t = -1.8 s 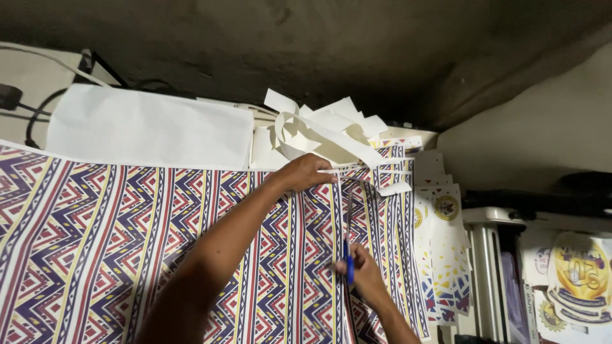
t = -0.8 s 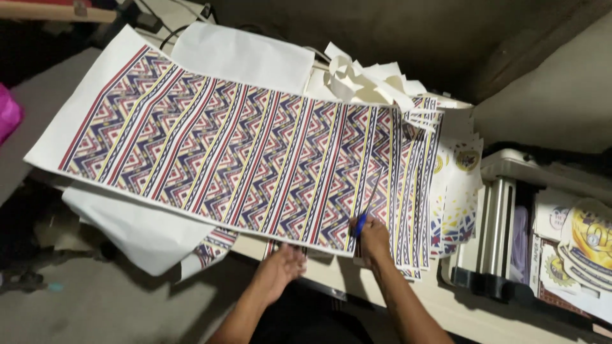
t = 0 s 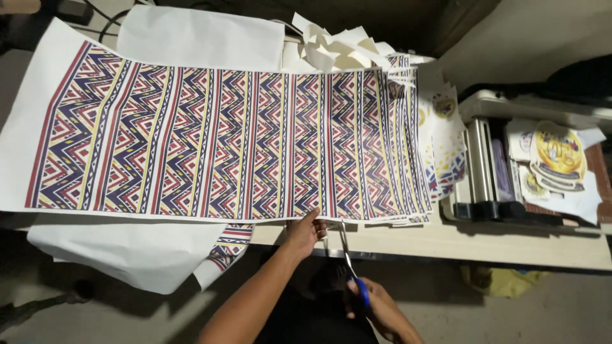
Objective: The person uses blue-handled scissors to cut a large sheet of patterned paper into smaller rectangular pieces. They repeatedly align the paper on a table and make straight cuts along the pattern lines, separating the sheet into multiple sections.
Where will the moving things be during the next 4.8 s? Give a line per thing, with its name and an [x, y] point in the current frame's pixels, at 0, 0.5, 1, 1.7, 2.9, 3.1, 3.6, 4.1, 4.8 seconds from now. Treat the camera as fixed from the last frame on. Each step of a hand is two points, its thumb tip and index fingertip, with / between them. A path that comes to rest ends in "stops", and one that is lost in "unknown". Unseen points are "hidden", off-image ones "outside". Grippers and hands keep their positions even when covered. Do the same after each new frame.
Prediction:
blue-handled scissors: [352, 269] [334, 260] [332, 263] [331, 246] [334, 210] [332, 209] [333, 195] stops
large zigzag-patterned paper sheet: [212, 143] [208, 146] [211, 146] [204, 149] [204, 150] [209, 153] [224, 155] [225, 148] [218, 144]
left hand: [317, 210]/[320, 213] [322, 219]/[323, 218] [322, 220]/[322, 219] [320, 225]/[320, 228] [319, 224]/[319, 222] [320, 221]/[321, 219] [324, 222]/[323, 224] [335, 221]/[333, 215] [328, 219]/[309, 215]
right hand: [350, 283]/[349, 292] [329, 266]/[327, 272] [324, 267]/[326, 276] [324, 249]/[323, 258] [328, 212]/[322, 223] [326, 215]/[324, 221] [327, 197]/[328, 208] stops

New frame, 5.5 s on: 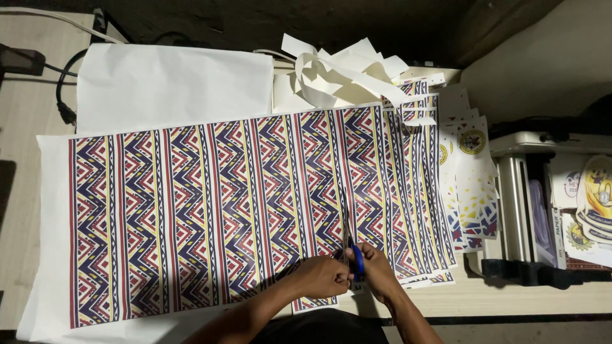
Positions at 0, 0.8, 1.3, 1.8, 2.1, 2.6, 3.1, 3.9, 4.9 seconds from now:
blue-handled scissors: [354, 244] [354, 232] [354, 219] [355, 205] [354, 205] [358, 207] [359, 195] [356, 176] [388, 187]
left hand: [342, 287]/[329, 286] [343, 297]/[328, 293] [345, 302]/[330, 298] [349, 293]/[340, 290] [341, 141]/[336, 118] [337, 120]/[329, 112] [341, 123]/[338, 122] [341, 127]/[333, 128] [285, 111]/[282, 106]
right hand: [347, 250]/[347, 254] [345, 239]/[347, 242] [347, 227]/[349, 232] [345, 213]/[347, 219] [344, 213]/[350, 220] [347, 215]/[352, 222] [348, 202]/[351, 204] [345, 182]/[351, 187] [379, 197]/[384, 201]

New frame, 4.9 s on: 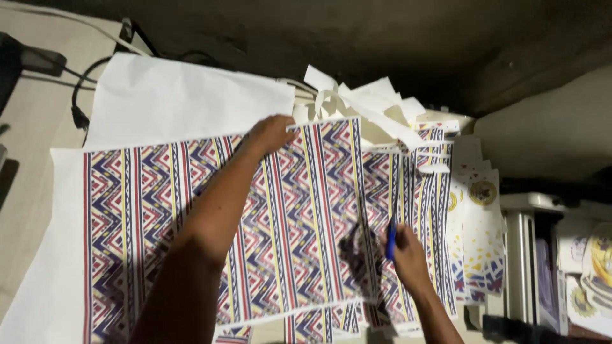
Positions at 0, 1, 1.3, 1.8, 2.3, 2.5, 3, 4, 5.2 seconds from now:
blue-handled scissors: [393, 225] outside [352, 337] [350, 339] [351, 323] [350, 324] [349, 307] [344, 291] [341, 283]
large zigzag-patterned paper sheet: [212, 234] [227, 232] [226, 231] [227, 236] [227, 242] [226, 243] [230, 240] [223, 241] [221, 241]
left hand: [297, 136]/[294, 130] [326, 311]/[329, 287] [323, 296]/[329, 292] [322, 299]/[331, 298] [330, 302]/[334, 304] [330, 305]/[335, 305] [332, 305]/[335, 303] [324, 270]/[319, 267] [307, 139]/[301, 143]
right hand: [384, 235]/[387, 237] outside outside outside [345, 331]/[348, 339] [344, 335]/[349, 340] [342, 315]/[346, 321] [339, 297]/[340, 304] [332, 288]/[333, 291]

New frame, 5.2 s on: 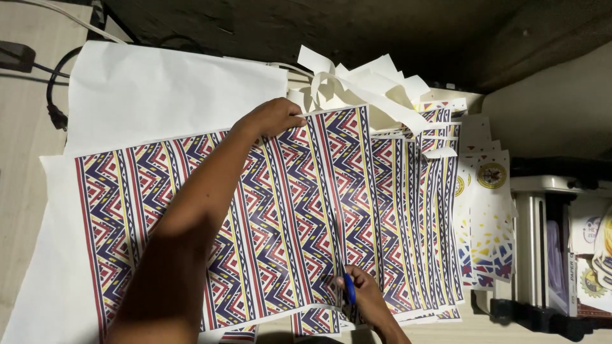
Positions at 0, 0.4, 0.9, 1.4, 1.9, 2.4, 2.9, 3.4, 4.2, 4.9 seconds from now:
blue-handled scissors: [344, 271] [343, 272] [341, 255] [340, 243] [341, 236] [343, 241] [335, 220] [335, 220] [336, 200] [336, 189]
left hand: [305, 122]/[298, 127] [305, 124]/[297, 131] [308, 125]/[302, 132] [306, 125]/[299, 131] [307, 127]/[301, 131] [307, 127]/[302, 133] [308, 128]/[302, 133] [309, 129]/[301, 133] [312, 133]/[306, 137] [314, 135]/[306, 141]
right hand: [336, 278]/[337, 280] [339, 283]/[339, 282] [332, 262]/[334, 262] [332, 249]/[334, 253] [332, 246]/[336, 248] [338, 250]/[339, 255] [328, 227]/[331, 230] [326, 230]/[331, 232] [326, 208]/[330, 211] [326, 201]/[331, 201]

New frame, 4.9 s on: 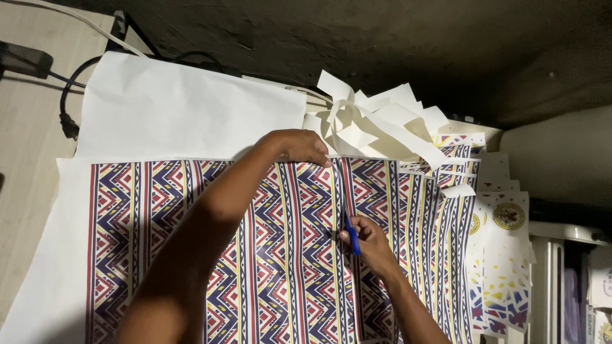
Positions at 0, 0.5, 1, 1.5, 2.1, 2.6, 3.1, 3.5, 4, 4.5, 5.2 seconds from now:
blue-handled scissors: [350, 222] [353, 222] [356, 208] [367, 301] outside outside outside outside outside outside outside
large zigzag-patterned paper sheet: [229, 254] [208, 257] [209, 251] [213, 248] [223, 257] [221, 255] [219, 255] [219, 255] [220, 254] [221, 261] [225, 274]
left hand: [331, 165]/[322, 169] [330, 166]/[324, 168] [303, 201]/[298, 186] outside/[295, 327] outside outside/[307, 339] outside/[306, 339] outside/[306, 339] outside/[307, 341] outside outside
right hand: [339, 234]/[344, 233] [340, 236]/[346, 229] [350, 223]/[356, 219] [358, 313]/[358, 313] outside outside outside outside outside outside outside

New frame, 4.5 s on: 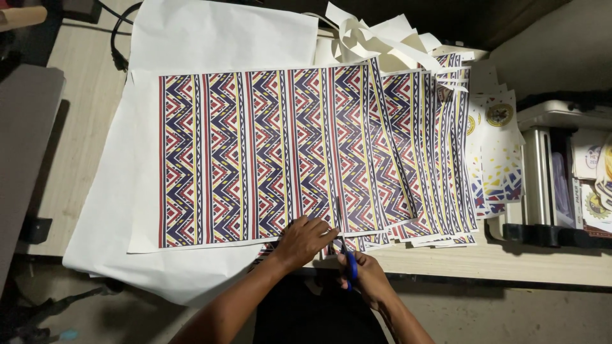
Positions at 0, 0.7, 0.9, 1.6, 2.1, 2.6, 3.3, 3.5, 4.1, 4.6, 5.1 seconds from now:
blue-handled scissors: [345, 248] [348, 238] [352, 228] [349, 219] [357, 211] [352, 212] [348, 204] [351, 194] [350, 181] [350, 171] [347, 163]
large zigzag-patterned paper sheet: [256, 157] [261, 163] [265, 165] [266, 169] stops
left hand: [324, 235]/[335, 229] [327, 243]/[338, 236] [331, 248]/[340, 242] [334, 248]/[343, 242] [327, 246]/[339, 238] [327, 249]/[340, 240] [331, 256]/[342, 246] [332, 259]/[342, 250] [334, 260]/[343, 250] [333, 262]/[342, 250] [337, 239]/[344, 225]
right hand: [338, 256]/[341, 263] [342, 244]/[344, 251] [344, 233]/[344, 241] [344, 222]/[342, 229] [352, 214]/[343, 222] [350, 214]/[344, 226] [340, 207]/[344, 215] [343, 196]/[341, 202] [342, 186]/[342, 195] [343, 174]/[342, 183] [340, 169]/[339, 176]

